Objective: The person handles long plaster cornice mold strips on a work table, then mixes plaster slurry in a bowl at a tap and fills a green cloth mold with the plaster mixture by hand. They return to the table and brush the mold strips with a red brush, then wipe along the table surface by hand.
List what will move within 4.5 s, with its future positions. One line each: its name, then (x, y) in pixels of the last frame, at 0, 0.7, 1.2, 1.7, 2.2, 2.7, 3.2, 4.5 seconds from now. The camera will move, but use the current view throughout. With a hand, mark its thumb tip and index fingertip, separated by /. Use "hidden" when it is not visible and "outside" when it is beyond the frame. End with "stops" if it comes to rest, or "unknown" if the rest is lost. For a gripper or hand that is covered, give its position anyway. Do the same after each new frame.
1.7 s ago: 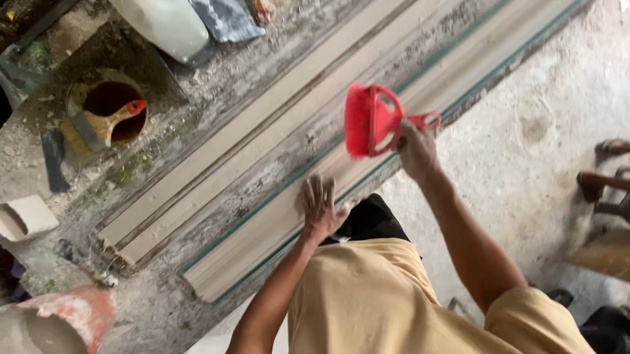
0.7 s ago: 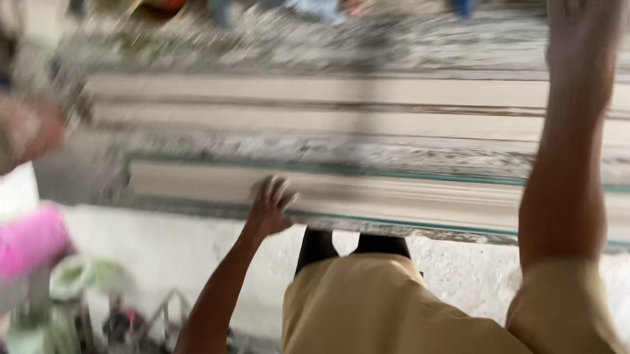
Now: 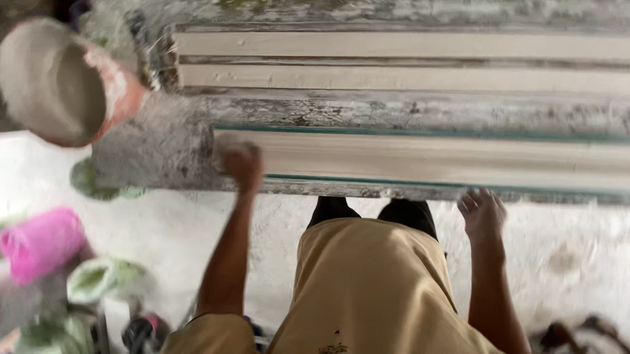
long green-edged plaster cornice mold: (472, 162) (473, 160) (465, 157) (493, 150) (513, 174) (510, 200) (510, 188) (498, 154)
left hand: (252, 141)/(242, 145) (208, 127)/(187, 137) (243, 149)/(207, 130) (318, 173)/(336, 150) (291, 193)/(308, 167) (295, 213)/(314, 191) (301, 178)/(292, 164) (282, 139)/(275, 126)
right hand: (481, 189)/(479, 187) (471, 176)/(464, 183) (467, 173)/(454, 182) (551, 175)/(529, 173) (577, 196)/(559, 199) (578, 215)/(571, 221) (568, 201)/(603, 188) (517, 143)/(530, 115)

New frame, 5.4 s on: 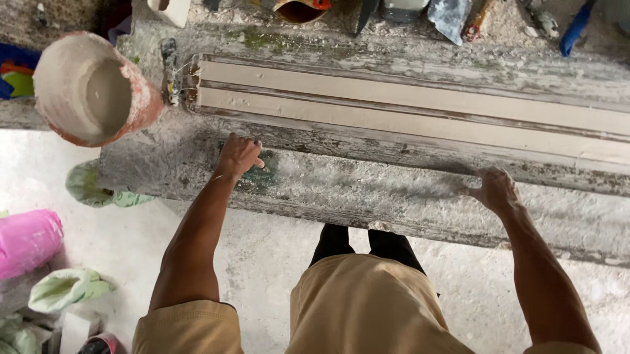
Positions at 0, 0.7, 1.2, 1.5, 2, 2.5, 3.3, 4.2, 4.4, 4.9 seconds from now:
long green-edged plaster cornice mold: (468, 205) (460, 206) (460, 206) (461, 203) (460, 209) (459, 210) (479, 214) (518, 219) (518, 220) (543, 220)
left hand: (264, 166)/(252, 148) (263, 166)/(247, 152) (261, 163)/(247, 151) (261, 164)/(245, 155) (259, 165)/(244, 156) (351, 185)/(340, 170) (334, 182)/(321, 171) (429, 197)/(419, 181) (429, 195)/(416, 178) (456, 198)/(449, 175)
right hand: (455, 191)/(473, 169) (413, 187)/(426, 161) (419, 186)/(434, 167) (417, 187)/(432, 166) (413, 186)/(430, 169) (404, 186)/(423, 171) (484, 203)/(505, 190) (480, 199)/(497, 183) (526, 214)/(529, 178) (594, 208)/(608, 194)

